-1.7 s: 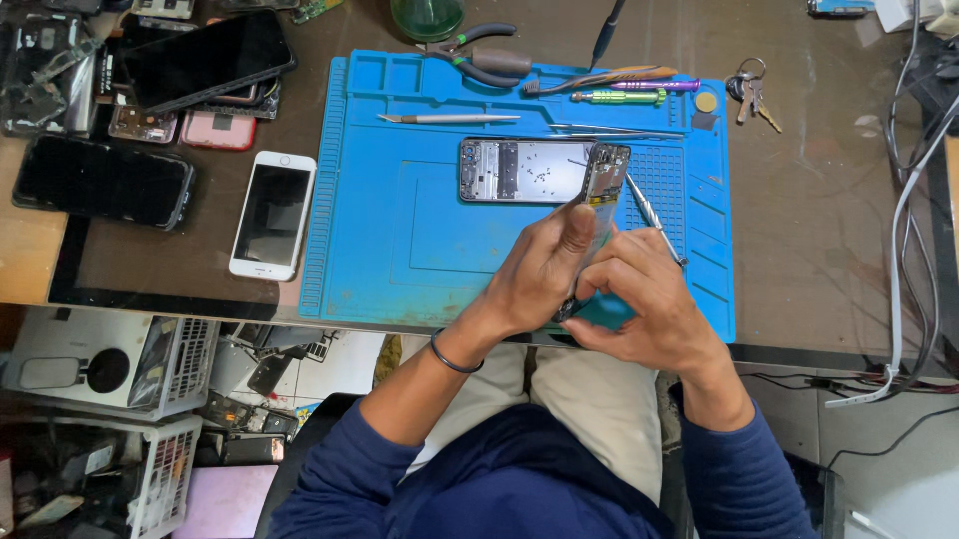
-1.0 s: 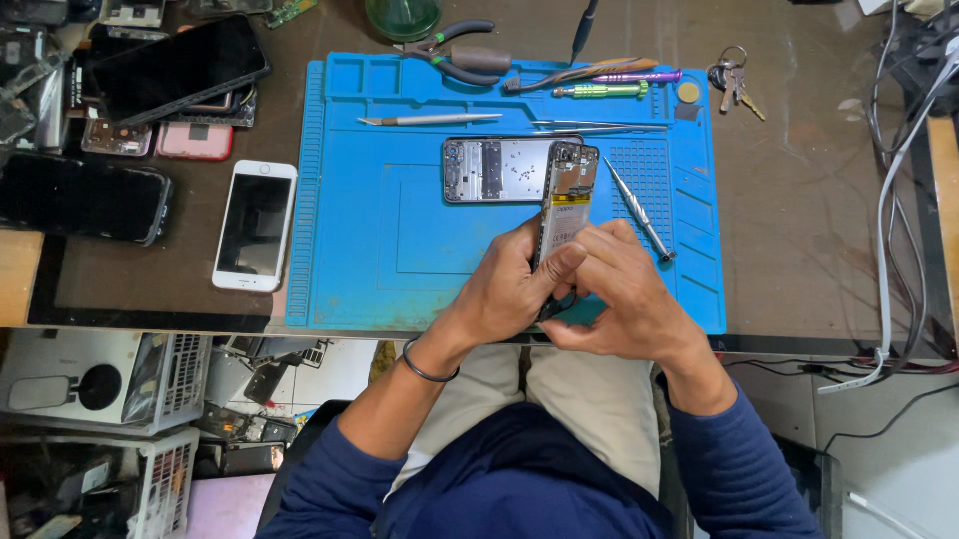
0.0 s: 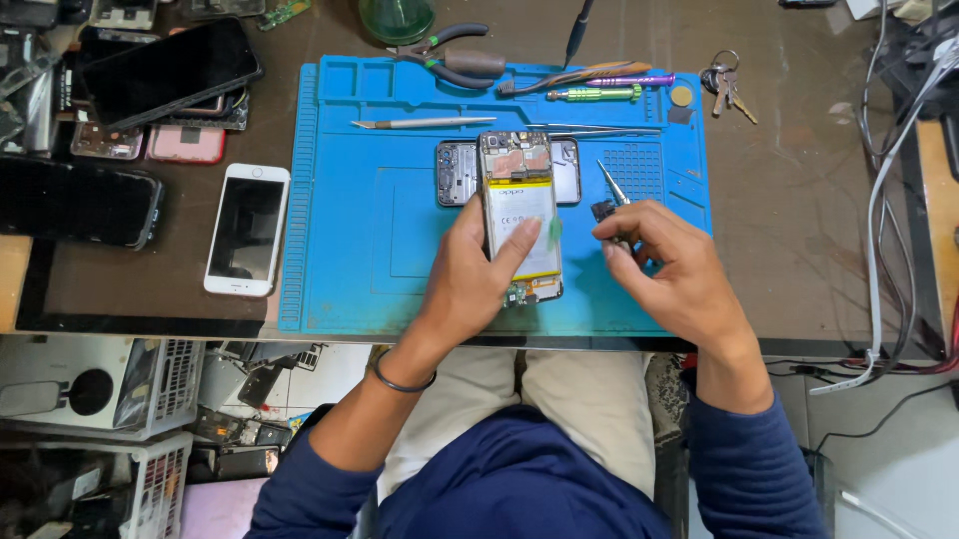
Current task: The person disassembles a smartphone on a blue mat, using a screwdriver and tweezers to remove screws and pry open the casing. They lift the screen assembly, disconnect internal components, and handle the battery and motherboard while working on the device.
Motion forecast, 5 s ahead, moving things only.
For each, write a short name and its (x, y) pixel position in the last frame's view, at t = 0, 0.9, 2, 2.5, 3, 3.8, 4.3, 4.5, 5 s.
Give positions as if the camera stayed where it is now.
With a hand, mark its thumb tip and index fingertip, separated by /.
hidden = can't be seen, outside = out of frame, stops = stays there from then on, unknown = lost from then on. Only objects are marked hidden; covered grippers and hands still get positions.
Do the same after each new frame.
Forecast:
opened smartphone with exposed battery: (520, 216) (497, 272) (503, 278) (516, 156) (561, 127) (530, 217) (541, 226) stops
small black and silver speaker module: (611, 226) (576, 224) (565, 154) hidden hidden (567, 152) stops
left hand: (542, 218)/(532, 207) (502, 303)/(484, 258) (504, 308)/(492, 267) (510, 161)/(488, 125) (464, 114)/(532, 104) (554, 256)/(556, 163) (571, 268)/(570, 173) (580, 263)/(573, 172) (579, 263)/(572, 171)
right hand: (607, 245)/(602, 235) (593, 232)/(576, 203) (572, 139)/(569, 131) (650, 101)/(596, 112) (668, 102)/(637, 97) (654, 191)/(666, 203) (646, 253)/(666, 258) stops

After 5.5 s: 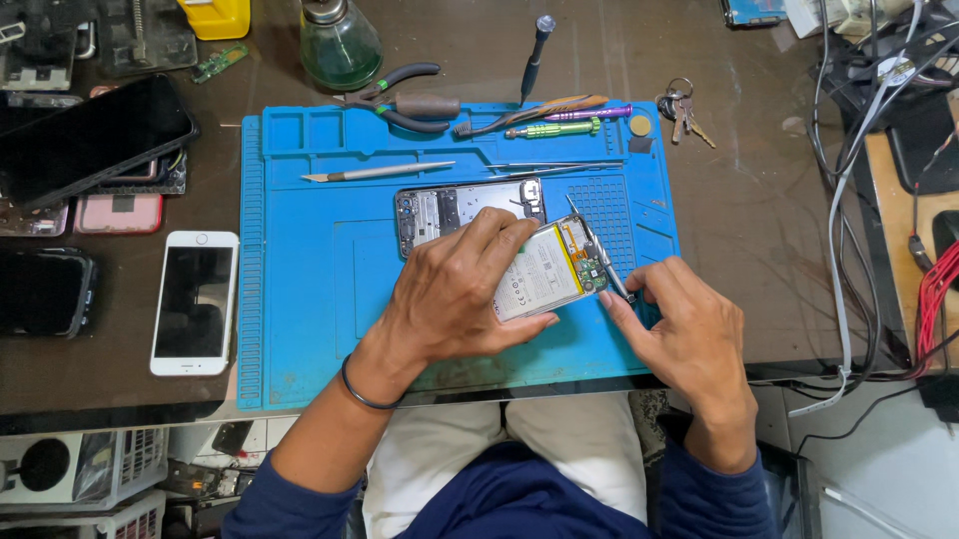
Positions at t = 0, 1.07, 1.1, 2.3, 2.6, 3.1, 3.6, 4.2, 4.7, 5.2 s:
opened smartphone with exposed battery: (518, 279) (522, 286) (523, 285) (518, 282) (518, 278) (511, 282) (487, 307) stops
left hand: (555, 317)/(533, 224) (554, 323)/(547, 231) (553, 323)/(546, 230) (544, 307)/(557, 238) (551, 311)/(551, 228) (539, 316)/(535, 229) (517, 343)/(525, 284) (523, 345)/(549, 286) (514, 339)/(542, 302) (516, 340)/(539, 304)
right hand: (609, 295)/(634, 298) (621, 289)/(632, 280) (626, 288)/(632, 278) (594, 277)/(586, 279) (606, 281)/(596, 269) (595, 301)/(559, 278) (611, 280)/(610, 264) (617, 279)/(610, 266) (564, 177)/(566, 164) (556, 150)/(563, 164)

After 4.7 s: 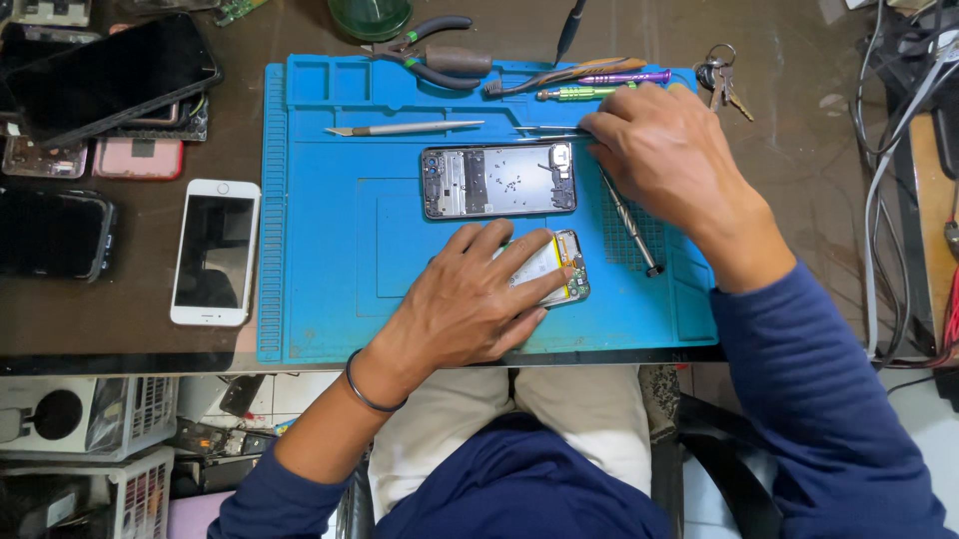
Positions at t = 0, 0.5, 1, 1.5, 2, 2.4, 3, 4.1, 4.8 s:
metal tweezers: (581, 132) (580, 132) (580, 132) (715, 148) (719, 380) (632, 360) (613, 359) (594, 358) (597, 361)
right hand: (593, 143)/(597, 129) (587, 114)/(594, 129) (599, 129)/(594, 126) (711, 152)/(712, 128) (688, 355)/(666, 305) (596, 326)/(609, 317) (583, 318)/(583, 317) (580, 328)/(580, 317) (578, 330)/(579, 319)

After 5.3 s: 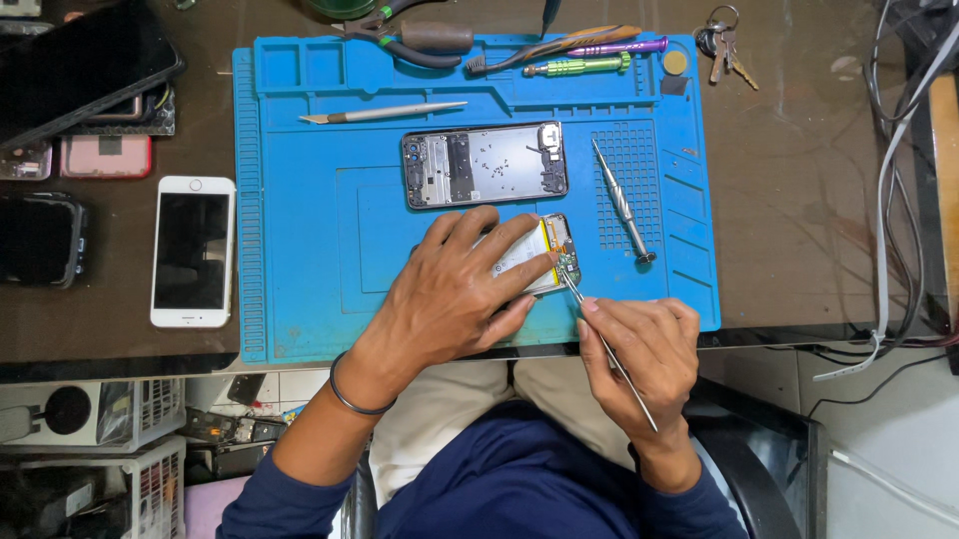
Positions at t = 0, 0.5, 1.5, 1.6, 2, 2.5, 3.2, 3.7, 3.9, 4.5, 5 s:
metal tweezers: (607, 349) (599, 347) (638, 343) (638, 343) (684, 341) (677, 310) (650, 309) (651, 342) (690, 338) (619, 352) (580, 357)
left hand: (526, 294)/(556, 253) (528, 295)/(557, 249) (524, 291)/(555, 257) (524, 291)/(552, 257) (506, 294)/(541, 270) (501, 300)/(537, 276) (523, 300)/(538, 276) (544, 304)/(545, 268) (549, 297)/(547, 259) (551, 289)/(542, 253) (547, 293)/(542, 252)
right hand: (584, 316)/(584, 312) (578, 313)/(574, 305) (607, 308)/(611, 308) (607, 308)/(611, 308) (644, 323)/(660, 312) (663, 320)/(690, 271) (639, 308)/(634, 292) (669, 350)/(647, 329) (675, 381)/(674, 314) (599, 322)/(591, 306) (567, 315)/(562, 308)

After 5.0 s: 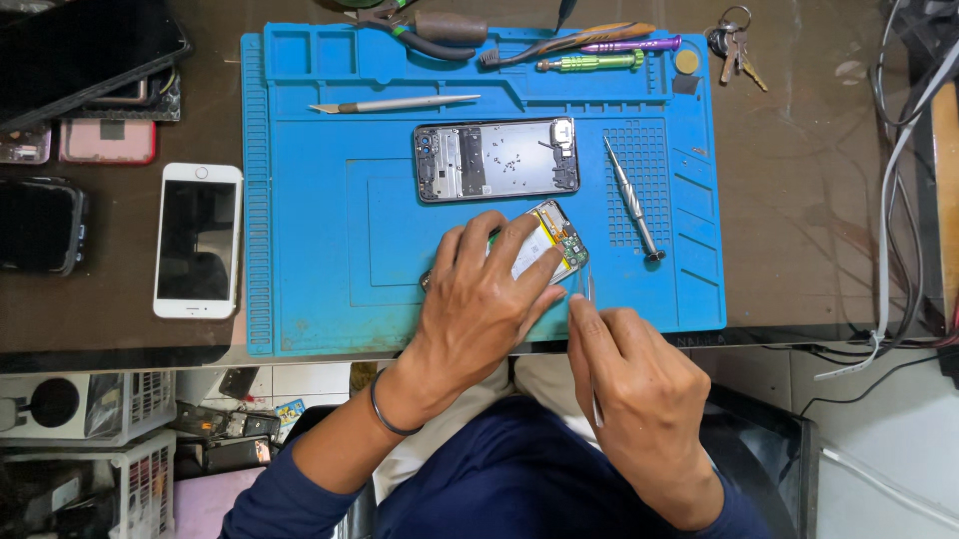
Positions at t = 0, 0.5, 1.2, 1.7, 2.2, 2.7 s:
metal tweezers: (592, 352) (592, 350) (623, 350) (606, 338) (607, 341) (591, 345)
right hand: (580, 311)/(575, 303) (575, 322)/(574, 307) (608, 324)/(600, 313) (590, 306)/(580, 295) (590, 310)/(576, 297) (583, 316)/(564, 299)

